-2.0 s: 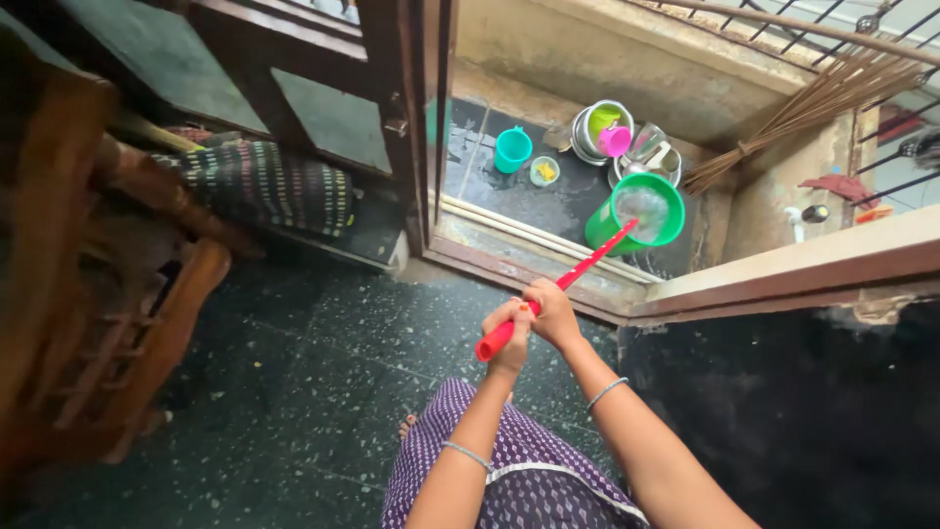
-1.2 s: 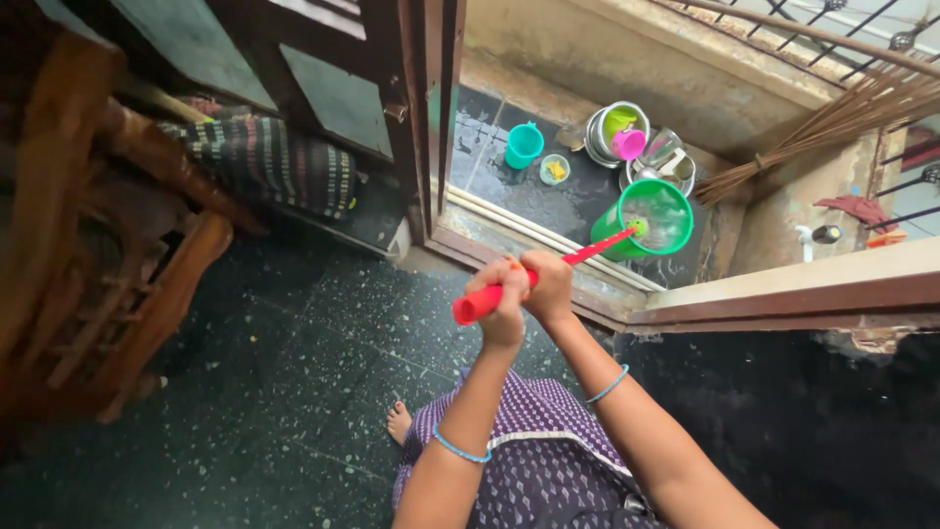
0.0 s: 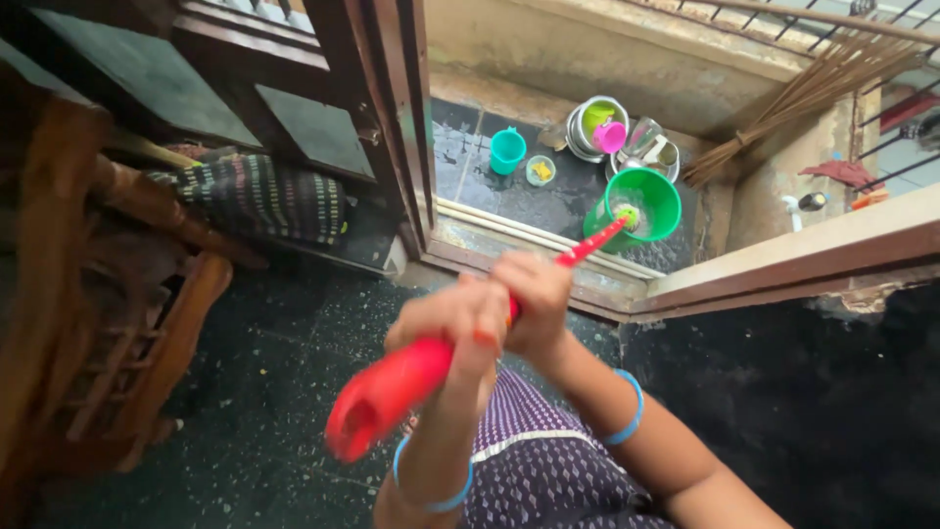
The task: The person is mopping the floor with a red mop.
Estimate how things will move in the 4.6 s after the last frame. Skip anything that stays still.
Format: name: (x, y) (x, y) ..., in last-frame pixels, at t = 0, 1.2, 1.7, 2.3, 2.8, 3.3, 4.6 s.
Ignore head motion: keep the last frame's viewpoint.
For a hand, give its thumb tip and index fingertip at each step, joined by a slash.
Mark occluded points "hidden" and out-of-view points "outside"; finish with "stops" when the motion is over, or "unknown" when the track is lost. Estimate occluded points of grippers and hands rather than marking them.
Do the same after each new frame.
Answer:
red-handled string mop: (573, 256) (570, 250) (546, 299) (445, 409) (412, 416) outside outside
left hand: (490, 315)/(472, 340) (526, 274)/(520, 298) (434, 451)/(412, 470) outside outside outside outside
right hand: (467, 284)/(500, 292) (512, 274)/(526, 273) (450, 330)/(485, 342) (322, 457)/(369, 472) outside outside outside

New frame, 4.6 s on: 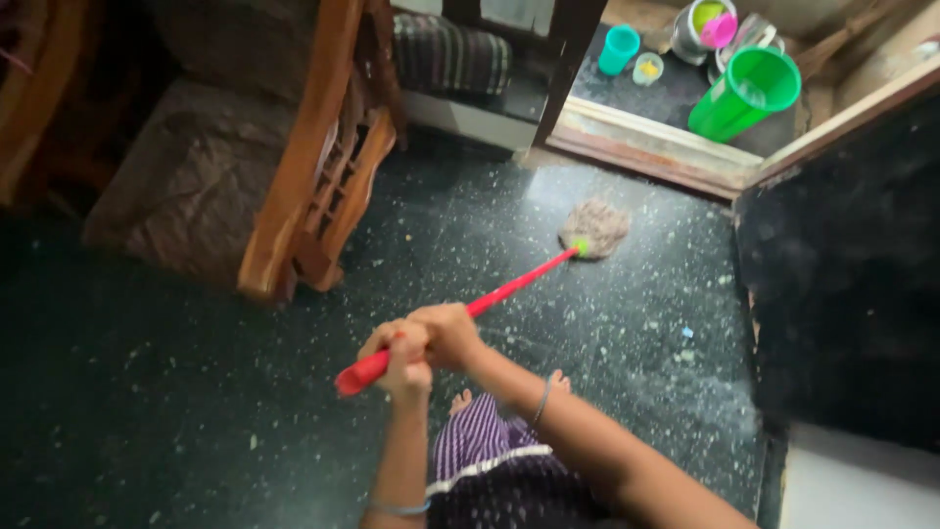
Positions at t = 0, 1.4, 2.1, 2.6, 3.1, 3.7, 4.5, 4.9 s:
red-handled string mop: (495, 295) (482, 290) (655, 257) (581, 236) (526, 241) (645, 324) (687, 390) (571, 306)
left hand: (406, 332)/(403, 352) (372, 331)/(373, 342) (593, 275)/(590, 286) (489, 222)/(482, 233) (437, 218)/(423, 229) (582, 330)/(560, 332) (625, 397)/(608, 394) (500, 247)/(480, 255)
right hand: (409, 351)/(409, 335) (383, 350)/(380, 319) (572, 288)/(575, 279) (469, 248)/(486, 237) (426, 226)/(434, 227) (579, 304)/(586, 327) (606, 361)/(615, 382) (485, 250)/(495, 254)

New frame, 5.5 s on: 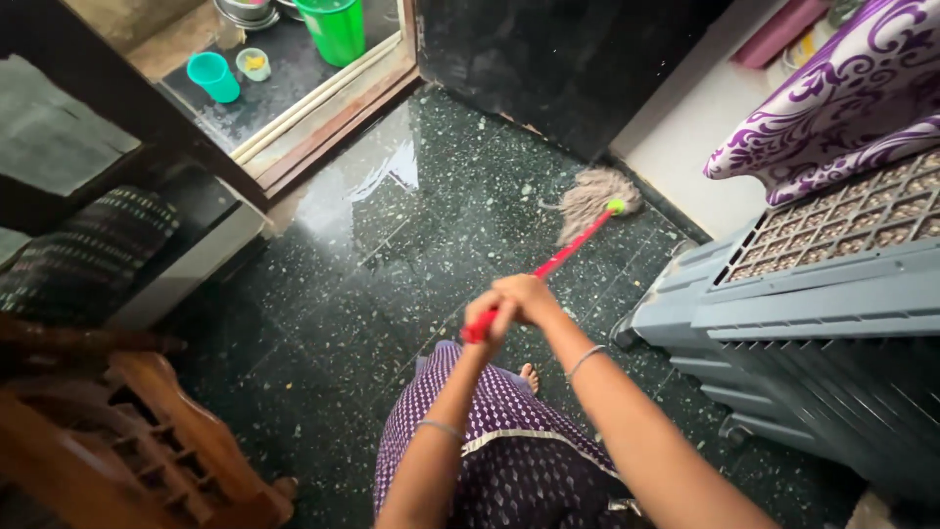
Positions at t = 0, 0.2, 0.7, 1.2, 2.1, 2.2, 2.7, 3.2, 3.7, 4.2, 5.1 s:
red-handled string mop: (557, 260) (555, 261) (572, 255) (601, 303) (524, 375) (527, 386) (522, 410) (422, 428) (386, 427) (487, 397) (326, 326)
left hand: (513, 302)/(508, 309) (511, 304)/(503, 314) (546, 293)/(530, 306) (577, 346)/(549, 360) (432, 400)/(431, 418) (433, 408)/(422, 428) (463, 469)/(448, 476) (355, 449)/(354, 453) (288, 433)/(290, 451) (426, 463)/(419, 463) (375, 415)/(354, 434)
right hand: (494, 303)/(498, 297) (490, 299)/(502, 296) (508, 287)/(528, 289) (527, 315)/(543, 325) (412, 385)/(430, 391) (416, 399)/(433, 400) (439, 442)/(454, 439) (341, 430)/(362, 430) (276, 438)/(296, 427) (406, 421)/(425, 438) (327, 398)/(347, 387)

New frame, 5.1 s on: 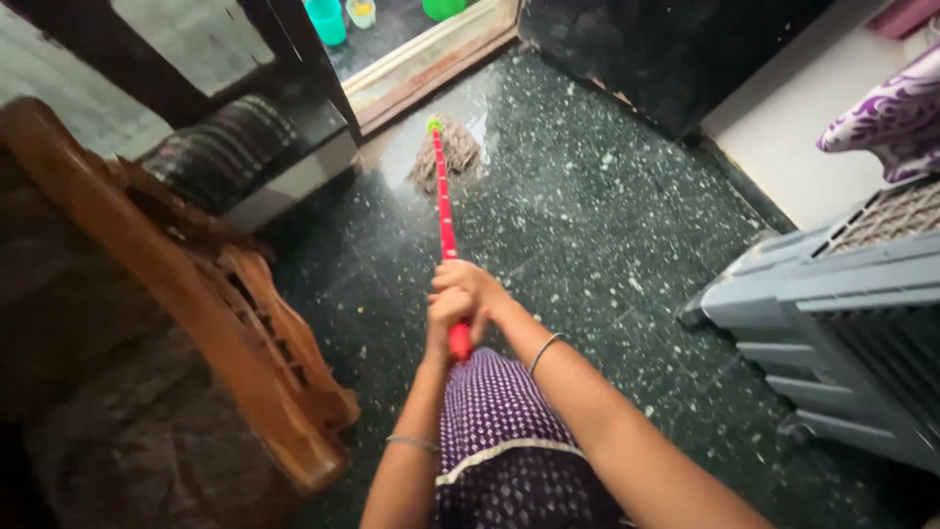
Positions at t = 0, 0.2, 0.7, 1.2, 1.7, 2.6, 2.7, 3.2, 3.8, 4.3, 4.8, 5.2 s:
red-handled string mop: (446, 228) (469, 192) (475, 177) (487, 297) (501, 378) (487, 235) (483, 212) (520, 416) (448, 372) (485, 409) (448, 405) outside
left hand: (485, 309)/(466, 321) (522, 260)/(506, 276) (503, 240)/(507, 256) (497, 436)/(499, 443) (537, 491)/(548, 499) (508, 312)/(514, 310) (509, 275)/(518, 278) outside (514, 420)/(518, 415) (560, 476)/(572, 492) (502, 470)/(509, 468) outside
right hand: (431, 300)/(449, 293) (462, 267)/(483, 258) (464, 259)/(480, 252) (484, 412)/(459, 409) (512, 471)/(513, 452) (502, 321)/(482, 314) (505, 288)/(497, 276) outside/(529, 519) (508, 422)/(500, 413) (528, 474)/(511, 458) (493, 458)/(481, 447) outside

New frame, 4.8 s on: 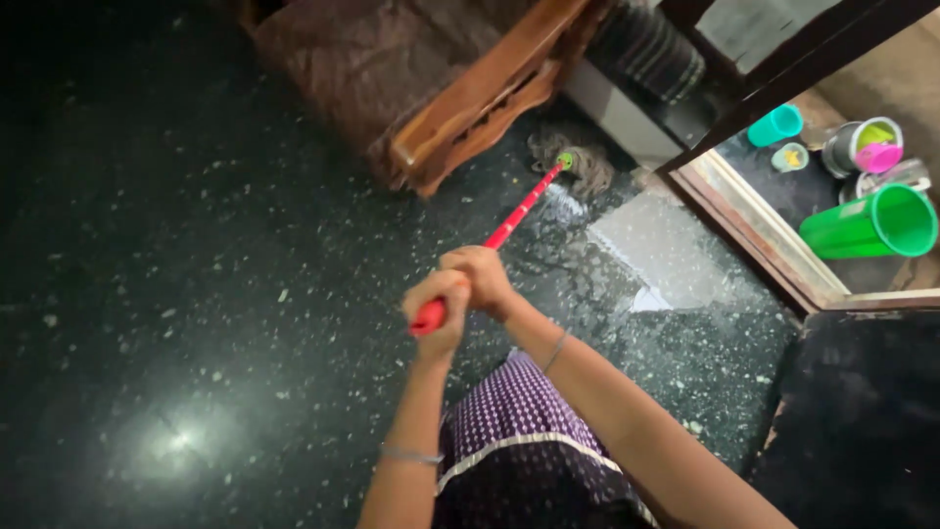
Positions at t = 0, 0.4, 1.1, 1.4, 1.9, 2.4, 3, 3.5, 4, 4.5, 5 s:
red-handled string mop: (504, 232) (362, 301) (379, 286) (369, 269) (467, 211) (241, 344) (374, 330) (296, 388) (432, 398) (414, 438) (454, 460)
left hand: (460, 282)/(462, 289) (270, 396)/(276, 411) (303, 385)/(310, 389) (281, 361)/(292, 366) (449, 270)/(451, 277) (52, 403)/(50, 442) (284, 383)/(281, 400) (108, 408)/(112, 427) (327, 416)/(324, 430) (301, 406)/(290, 410) (361, 431)/(347, 447)
right hand: (444, 290)/(454, 278) (288, 386)/(299, 363) (329, 389)/(330, 364) (305, 358)/(308, 340) (433, 277)/(442, 270) (108, 417)/(114, 387) (307, 386)/(317, 377) (162, 413)/(174, 396) (338, 426)/(350, 401) (303, 409)/(314, 407) (366, 426)/(384, 429)

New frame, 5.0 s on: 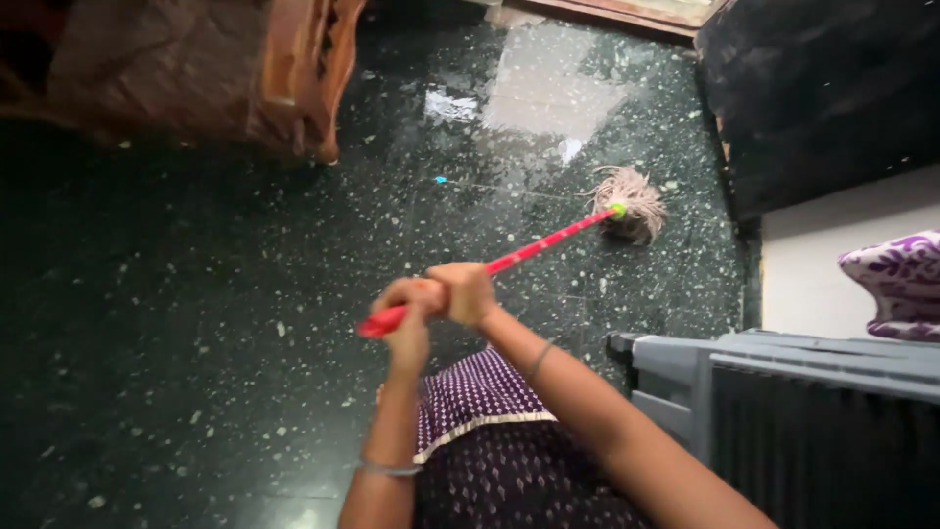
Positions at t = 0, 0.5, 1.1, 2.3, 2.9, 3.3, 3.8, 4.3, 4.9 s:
red-handled string mop: (511, 259) (184, 386) (312, 280) (490, 203) (545, 116) (594, 79) (668, 134) (636, 240) (516, 281)
left hand: (425, 287)/(424, 306) outside (252, 357)/(253, 364) (403, 243)/(401, 264) (475, 150)/(472, 161) (534, 97)/(520, 113) (624, 167)/(618, 179) (594, 285)/(569, 283) (454, 322)/(431, 335)
right hand: (427, 295)/(442, 287) outside/(44, 509) (273, 359)/(264, 336) (393, 257)/(405, 256) (461, 180)/(458, 147) (503, 126)/(506, 109) (591, 183)/(600, 176) (563, 260)/(574, 265) (431, 315)/(445, 313)

